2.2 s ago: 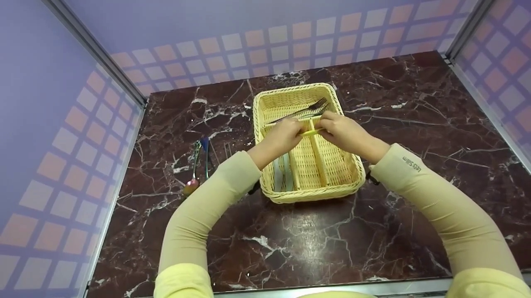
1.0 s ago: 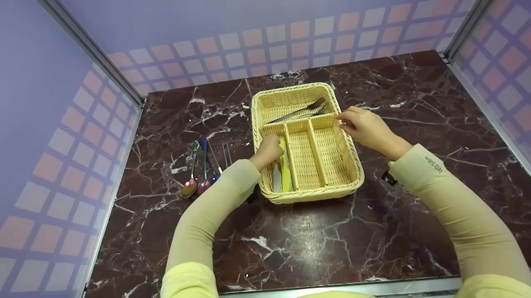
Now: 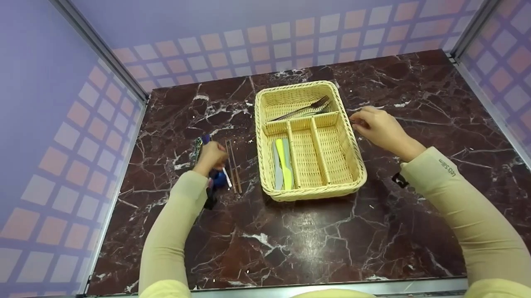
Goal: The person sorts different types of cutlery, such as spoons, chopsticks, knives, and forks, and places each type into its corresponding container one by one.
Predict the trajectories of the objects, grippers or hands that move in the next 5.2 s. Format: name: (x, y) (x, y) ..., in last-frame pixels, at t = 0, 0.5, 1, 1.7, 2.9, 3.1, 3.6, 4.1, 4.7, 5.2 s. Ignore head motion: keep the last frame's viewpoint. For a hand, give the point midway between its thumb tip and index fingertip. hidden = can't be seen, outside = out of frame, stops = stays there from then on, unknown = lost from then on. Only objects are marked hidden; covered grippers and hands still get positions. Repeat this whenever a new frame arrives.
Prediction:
brown-handled metal chopstick: (231, 167) (231, 167) (232, 165) (227, 155) (297, 115) (307, 122) (309, 131) (334, 129) (335, 150) (334, 153)
left hand: (223, 153) (226, 169) (230, 173) (221, 156) (281, 121) (289, 125) (293, 129) (275, 103) (240, 116) (235, 120)
right hand: (350, 119) (351, 121) (350, 122) (351, 121) (318, 109) (315, 113) (316, 124) (328, 123) (334, 152) (340, 153)

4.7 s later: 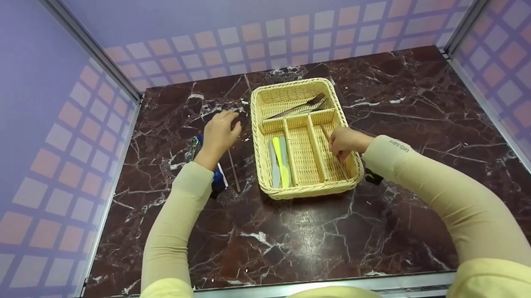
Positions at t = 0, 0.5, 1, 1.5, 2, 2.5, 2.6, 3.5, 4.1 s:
brown-handled metal chopstick: (233, 166) (233, 166) (233, 166) (233, 166) (232, 165) (238, 157) (232, 150) (286, 124) (316, 140)
left hand: (236, 114) (231, 118) (220, 126) (227, 165) (235, 177) (231, 170) (226, 162) (259, 122) (276, 122)
right hand: (331, 150) (336, 150) (331, 139) (343, 110) (351, 118) (355, 122) (353, 123) (307, 111) (311, 136)

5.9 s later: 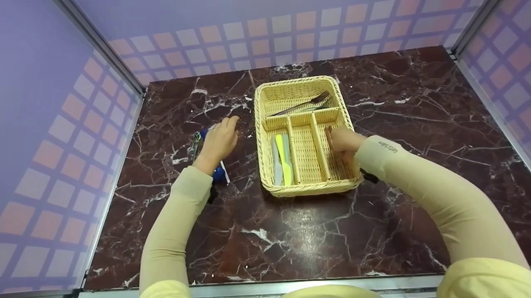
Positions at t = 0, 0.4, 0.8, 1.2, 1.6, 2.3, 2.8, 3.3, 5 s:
white-handled metal chopstick: (222, 163) (222, 163) (220, 159) (221, 159) (224, 157) (234, 153) (228, 141) (264, 118) (333, 144)
left hand: (233, 121) (218, 136) (222, 160) (220, 158) (227, 162) (231, 165) (221, 154) (233, 127) (254, 125)
right hand: (336, 146) (336, 118) (350, 115) (350, 117) (351, 118) (351, 118) (352, 116) (339, 108) (330, 150)

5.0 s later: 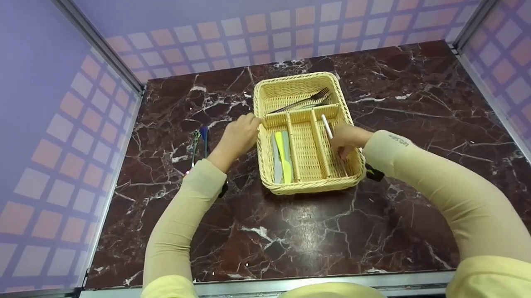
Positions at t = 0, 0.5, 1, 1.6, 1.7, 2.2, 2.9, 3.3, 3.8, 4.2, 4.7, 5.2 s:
white-handled metal chopstick: (333, 141) (330, 145) (328, 150) stops
purple spoon with blue-green handle: (205, 151) (205, 151) (205, 151) (205, 151) (204, 157) (206, 155) (202, 139) (238, 116) (290, 126) (290, 126) (310, 137) (307, 147)
left hand: (254, 123) (235, 134) (215, 135) (199, 156) (201, 156) (202, 153) (201, 139) (232, 117) (282, 124) (284, 118) (258, 112) (242, 118)

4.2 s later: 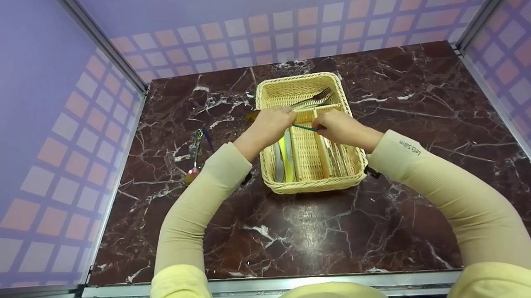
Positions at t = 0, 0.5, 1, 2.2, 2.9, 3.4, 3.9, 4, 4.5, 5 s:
purple spoon with blue-green handle: (291, 125) (311, 136) (307, 146) (302, 153) stops
dark blue spoon: (212, 147) (212, 147) (212, 147) (212, 147) (209, 155) (213, 154) (209, 138) (211, 133) (248, 113) (273, 121)
left hand: (286, 117) (260, 111) (244, 117) (204, 146) (215, 152) (217, 154) (213, 140) (214, 134) (245, 113) (262, 112)
right hand: (314, 131) (320, 149) (310, 157) (323, 135) (333, 136) (333, 137) (333, 133) (331, 131) (314, 97) (306, 121)

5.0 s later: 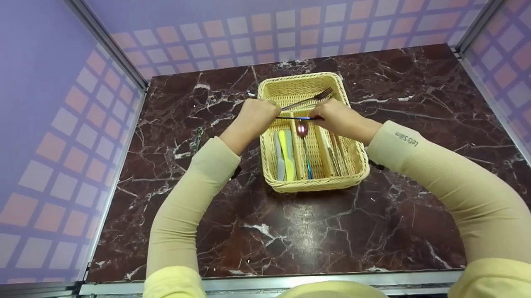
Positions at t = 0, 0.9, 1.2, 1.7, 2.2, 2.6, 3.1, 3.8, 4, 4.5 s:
dark blue spoon: (280, 118) (319, 134) (319, 133) (311, 146) stops
left hand: (265, 110) (248, 108) (233, 114) (233, 116) (223, 118) (189, 136) (189, 157) (190, 153) (187, 152) (190, 147)
right hand: (309, 120) (333, 145) (330, 146) (312, 159) (313, 157) (323, 133) (337, 125) stops

